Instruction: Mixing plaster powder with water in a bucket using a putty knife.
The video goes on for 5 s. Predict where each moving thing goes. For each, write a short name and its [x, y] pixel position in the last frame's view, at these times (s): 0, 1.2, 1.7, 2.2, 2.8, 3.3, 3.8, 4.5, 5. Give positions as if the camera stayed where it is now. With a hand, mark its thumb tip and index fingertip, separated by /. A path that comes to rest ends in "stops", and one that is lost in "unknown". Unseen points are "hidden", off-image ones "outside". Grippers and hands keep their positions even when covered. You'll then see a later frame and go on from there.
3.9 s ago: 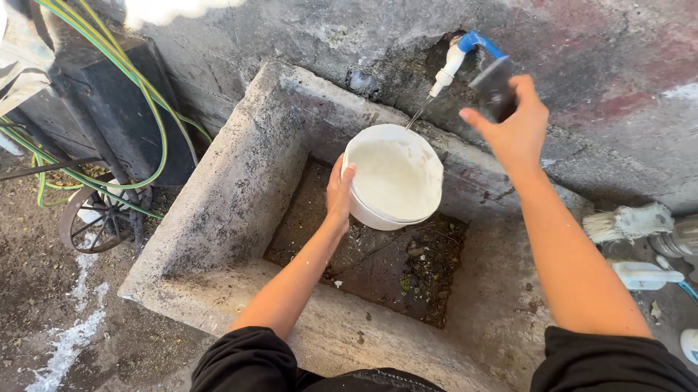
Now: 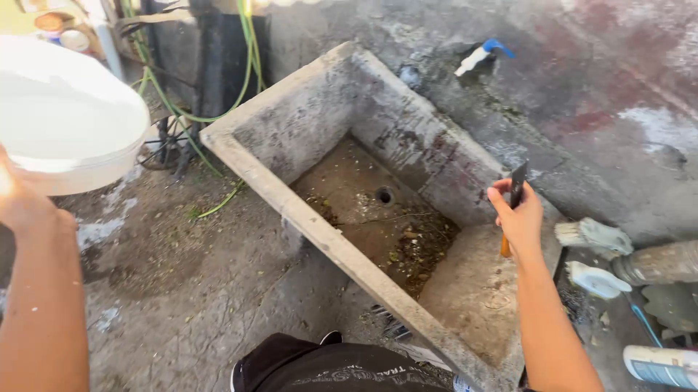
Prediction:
white plastic bucket: [60, 114] [415, 105] [414, 111] [405, 122] [396, 123] [401, 128] [399, 121] [400, 113] [418, 125]
putty knife with orange handle: [513, 207] [501, 66] [459, 164] [434, 186] [428, 186] [419, 193] [494, 71] [493, 69] [527, 107]
blue tap handle: [497, 47] [479, 49] [490, 20] [490, 20] [490, 20] [490, 20] [488, 27] [493, 24] [501, 31]
left hand: outside/[18, 132] [382, 108]/[368, 111] [385, 104]/[367, 107] [377, 103]/[363, 116] [368, 116]/[355, 123] [371, 129]/[356, 128] [367, 120]/[358, 117] [364, 115]/[357, 114] [377, 120]/[373, 127]
right hand: [492, 193]/[498, 189] [479, 58]/[505, 50] [458, 132]/[457, 145] [434, 154]/[436, 163] [427, 152]/[428, 164] [421, 159]/[426, 166] [488, 43]/[496, 44] [508, 37]/[506, 41] [495, 102]/[534, 92]

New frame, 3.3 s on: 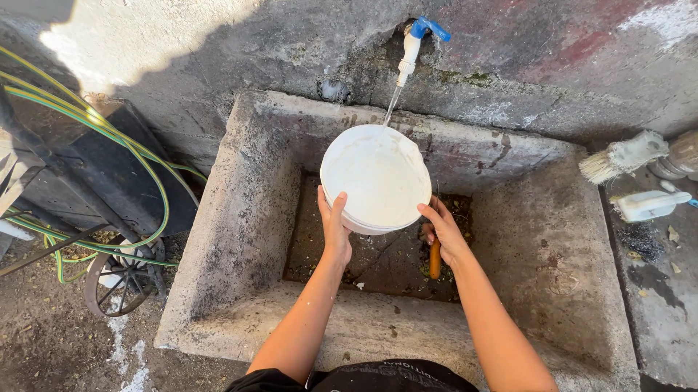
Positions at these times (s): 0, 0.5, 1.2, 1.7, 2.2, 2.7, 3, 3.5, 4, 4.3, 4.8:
white plastic bucket: [375, 179] [374, 185] [370, 178] [400, 186] [540, 259] [661, 325] outside outside stops
putty knife with orange handle: [435, 240] [459, 79] [456, 78] [524, 109] [684, 309] outside outside outside outside outside outside
blue tap handle: [430, 28] [429, 39] [434, 29] [448, 32] hidden hidden hidden hidden hidden hidden hidden
left hand: [343, 196]/[322, 191] [337, 206]/[320, 188] [332, 205]/[317, 187] [351, 210]/[345, 195] [481, 268]/[456, 244] [602, 320]/[573, 295] [679, 331]/[635, 291] [693, 349]/[658, 304] outside outside outside
right hand: [418, 204]/[423, 196] [434, 50]/[443, 39] [459, 32]/[454, 31] [481, 121]/[524, 86] [665, 325]/[691, 300] outside outside outside outside outside outside

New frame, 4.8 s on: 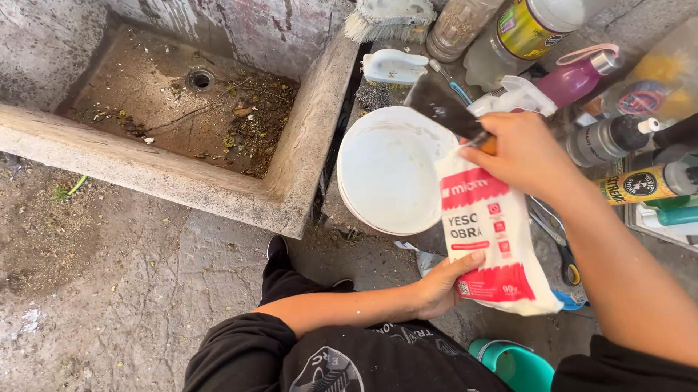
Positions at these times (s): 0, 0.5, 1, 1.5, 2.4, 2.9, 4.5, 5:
putty knife with orange handle: [464, 125] [426, 143] [424, 142] [430, 144] [425, 143] [417, 144] [549, 145] [558, 184]
red and white plaster bag: [491, 231] [482, 228] [484, 230] [485, 236] [480, 234] [470, 227] [489, 228] [515, 197]
left hand: [478, 257]/[491, 255] [463, 243]/[500, 246] [467, 246]/[496, 255] [469, 248]/[509, 255] [473, 255]/[510, 259] [458, 239]/[504, 249] [470, 270]/[468, 239] [424, 204]/[434, 179]
right hand: [471, 154]/[478, 143] [437, 168]/[444, 158] [436, 169]/[443, 161] [438, 172]/[444, 166] [430, 172]/[436, 165] [425, 172]/[426, 164] [521, 175]/[532, 169] unknown

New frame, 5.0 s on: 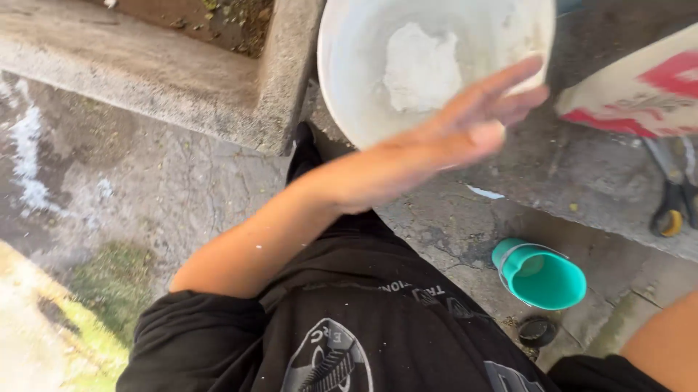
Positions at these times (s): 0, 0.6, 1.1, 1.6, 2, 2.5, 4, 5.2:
white plastic bucket: [434, 60] [434, 60] [416, 74] [406, 62] [408, 59] [407, 60] stops
putty knife with orange handle: outside outside [430, 117] [460, 94] [401, 108] [434, 108] [396, 79] [407, 142]
left hand: [475, 139]/[503, 69] [261, 52]/[281, 23] [341, 47]/[350, 14] [333, 35]/[343, 6] stops

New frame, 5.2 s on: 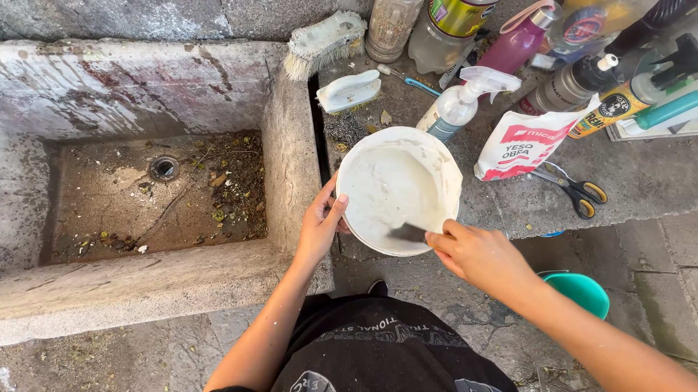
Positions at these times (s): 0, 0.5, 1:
putty knife with orange handle: [422, 236] [413, 180] [396, 212]
right hand: [439, 248]/[438, 243] [422, 192]/[419, 185] [408, 224]/[403, 216]

